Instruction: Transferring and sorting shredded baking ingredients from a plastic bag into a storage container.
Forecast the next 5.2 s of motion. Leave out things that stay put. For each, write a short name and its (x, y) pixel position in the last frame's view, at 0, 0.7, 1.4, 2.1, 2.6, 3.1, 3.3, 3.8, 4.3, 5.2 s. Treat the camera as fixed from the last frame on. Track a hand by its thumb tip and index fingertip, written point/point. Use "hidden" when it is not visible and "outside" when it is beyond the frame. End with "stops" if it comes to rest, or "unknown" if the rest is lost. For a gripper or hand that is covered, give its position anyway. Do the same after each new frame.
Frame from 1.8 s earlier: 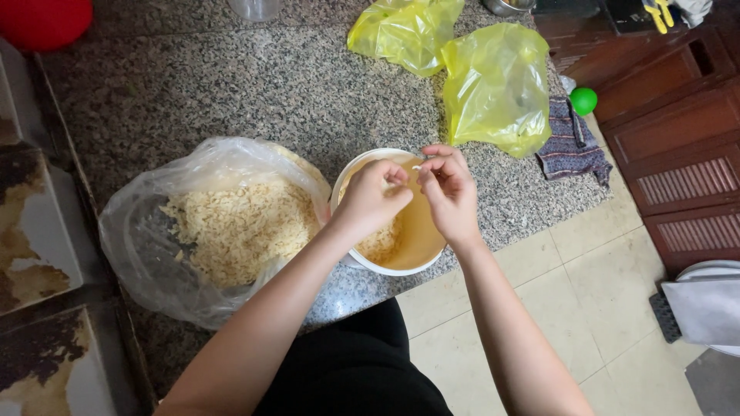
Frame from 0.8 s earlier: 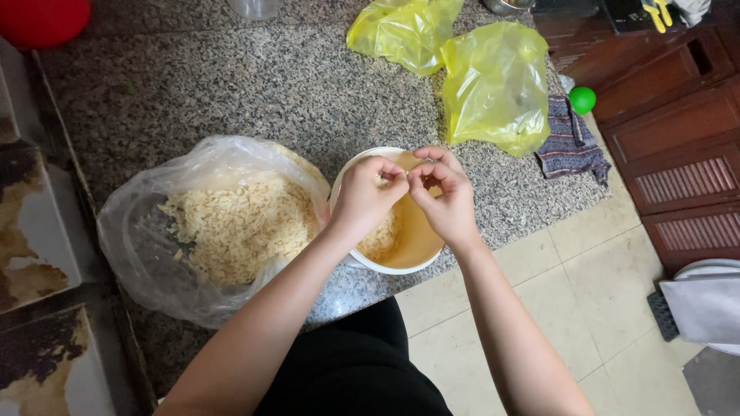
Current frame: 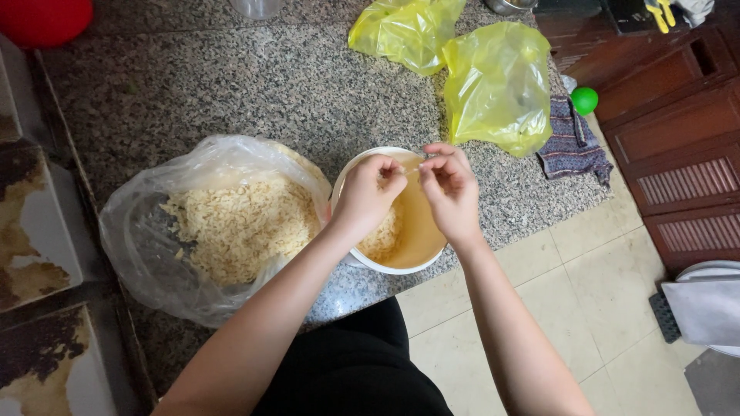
left hand: (405, 174)/(401, 171) (388, 141)/(400, 152) (392, 168)/(394, 145) (389, 171)/(393, 142) (387, 172)/(390, 141) (391, 174)/(394, 142) (391, 172)/(394, 147) (402, 175)/(396, 144) stops
right hand: (423, 168)/(420, 168) (395, 185)/(397, 170) (405, 176)/(407, 166) (398, 182)/(400, 173) (429, 166)/(424, 159) (409, 175)/(410, 171) (433, 166)/(429, 164) (413, 174)/(411, 169) (413, 171)/(413, 163) (423, 168)/(420, 172)

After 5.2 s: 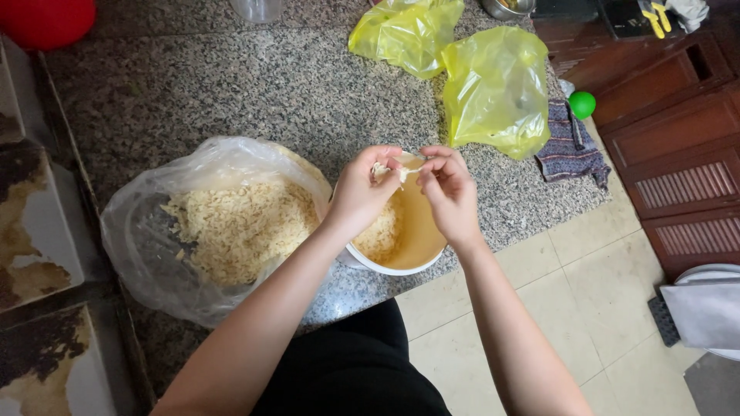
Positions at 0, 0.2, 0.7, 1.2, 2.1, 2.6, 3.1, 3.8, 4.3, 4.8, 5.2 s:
left hand: (399, 173)/(400, 151) (399, 173)/(401, 153) (400, 174)/(401, 153) (414, 177)/(411, 168) (407, 176)/(407, 169) (395, 177)/(402, 160) (416, 178)/(411, 172) (405, 175)/(402, 169) (406, 172)/(402, 168) (407, 171)/(404, 167) (411, 174)/(407, 165)
right hand: (423, 171)/(420, 175) (434, 167)/(428, 173) (424, 169)/(420, 176) (415, 174)/(415, 174) (431, 168)/(426, 166) (412, 176)/(412, 173) (416, 175)/(415, 170) (426, 169)/(423, 171) (427, 170)/(424, 174) (438, 164)/(431, 166) (426, 167)/(423, 171)

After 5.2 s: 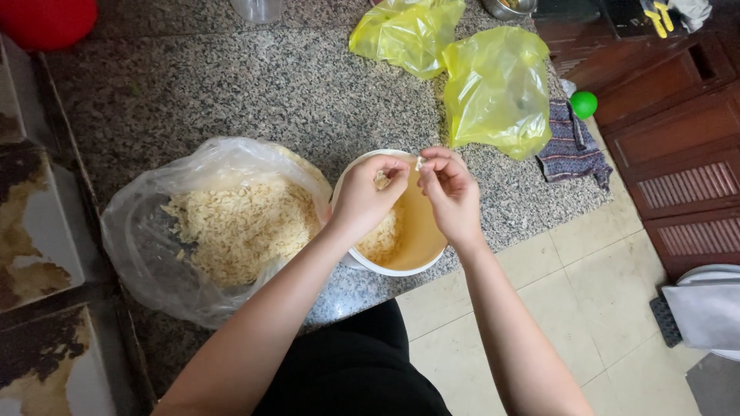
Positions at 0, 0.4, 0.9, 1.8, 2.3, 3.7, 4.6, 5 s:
left hand: (411, 174)/(408, 166) (410, 177)/(405, 171) (407, 173)/(403, 168) (409, 179)/(405, 174) (408, 180)/(404, 176) (406, 180)/(403, 175) (379, 146)/(397, 153) (394, 179)/(395, 147)
right hand: (426, 168)/(423, 172) (421, 171)/(420, 173) (436, 164)/(434, 165) (419, 169)/(415, 173) (419, 169)/(416, 172) (415, 174)/(413, 174) (415, 169)/(408, 169) (408, 172)/(409, 177)

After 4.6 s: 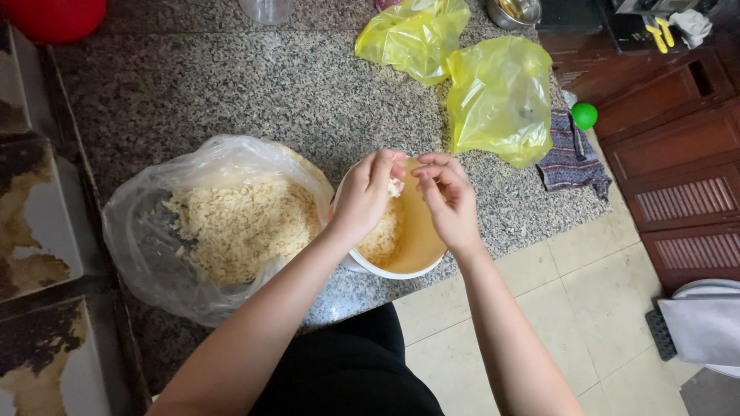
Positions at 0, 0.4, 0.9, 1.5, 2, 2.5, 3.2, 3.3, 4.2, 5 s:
clump of pale shredded food: (394, 185) (386, 174) (389, 170) (386, 173) (381, 172) (380, 172) (381, 173) (381, 173) (384, 173) (391, 170)
left hand: (387, 151)/(404, 158) (400, 184)/(402, 152) (397, 179)/(396, 146) (405, 181)/(398, 147) (397, 178)/(395, 148) (399, 179)/(396, 148) (401, 180)/(400, 152) (401, 179)/(399, 152) (398, 167)/(400, 152) (392, 177)/(395, 148)
right hand: (422, 174)/(414, 174) (414, 177)/(415, 182) (407, 185)/(410, 181) (415, 183)/(417, 182) (443, 172)/(439, 174) (432, 174)/(429, 173) (431, 177)/(427, 173) (423, 180)/(425, 166) (432, 173)/(421, 186) (431, 174)/(428, 179)

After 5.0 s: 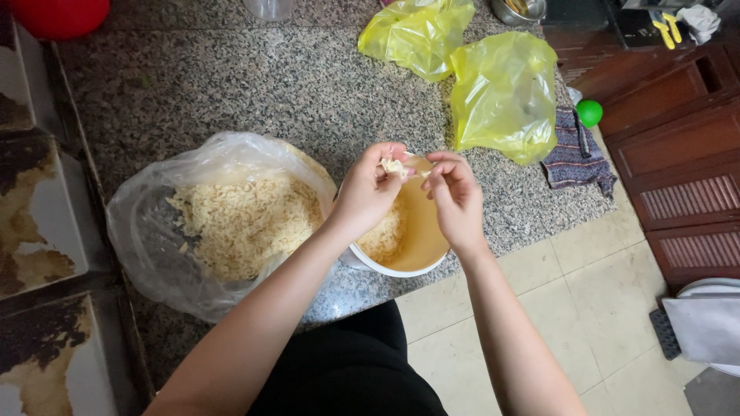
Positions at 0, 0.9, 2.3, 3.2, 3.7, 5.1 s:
left hand: (394, 175)/(398, 146) (404, 174)/(402, 148) (418, 179)/(412, 172) (412, 180)/(407, 174) stops
right hand: (434, 172)/(430, 178) (434, 177)/(431, 174) (422, 177)/(421, 179) (414, 181)/(414, 176) (415, 183)/(413, 178) (444, 170)/(440, 170)

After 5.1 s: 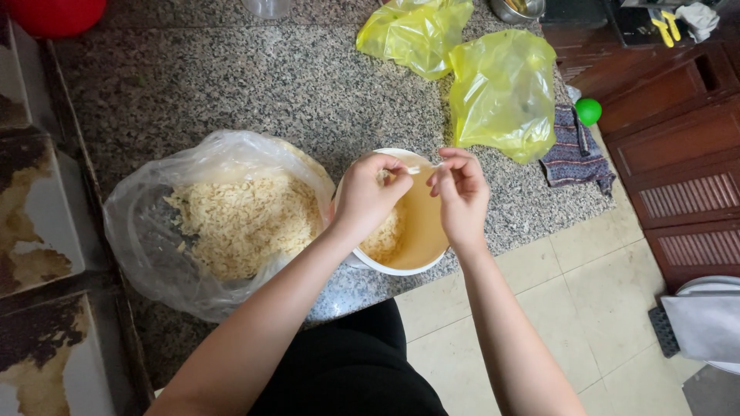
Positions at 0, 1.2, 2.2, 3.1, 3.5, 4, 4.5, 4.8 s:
left hand: (409, 178)/(404, 172) (408, 174)/(405, 170) (390, 169)/(397, 140) (400, 172)/(404, 166) (418, 178)/(414, 173) (418, 180)/(414, 176) (412, 176)/(407, 170) (411, 180)/(407, 173)
right hand: (443, 169)/(440, 169) (429, 171)/(425, 174) (410, 178)/(411, 163) (449, 162)/(441, 160) (428, 169)/(421, 165) (420, 172)/(419, 165) (415, 177)/(417, 173) (425, 175)/(424, 172)

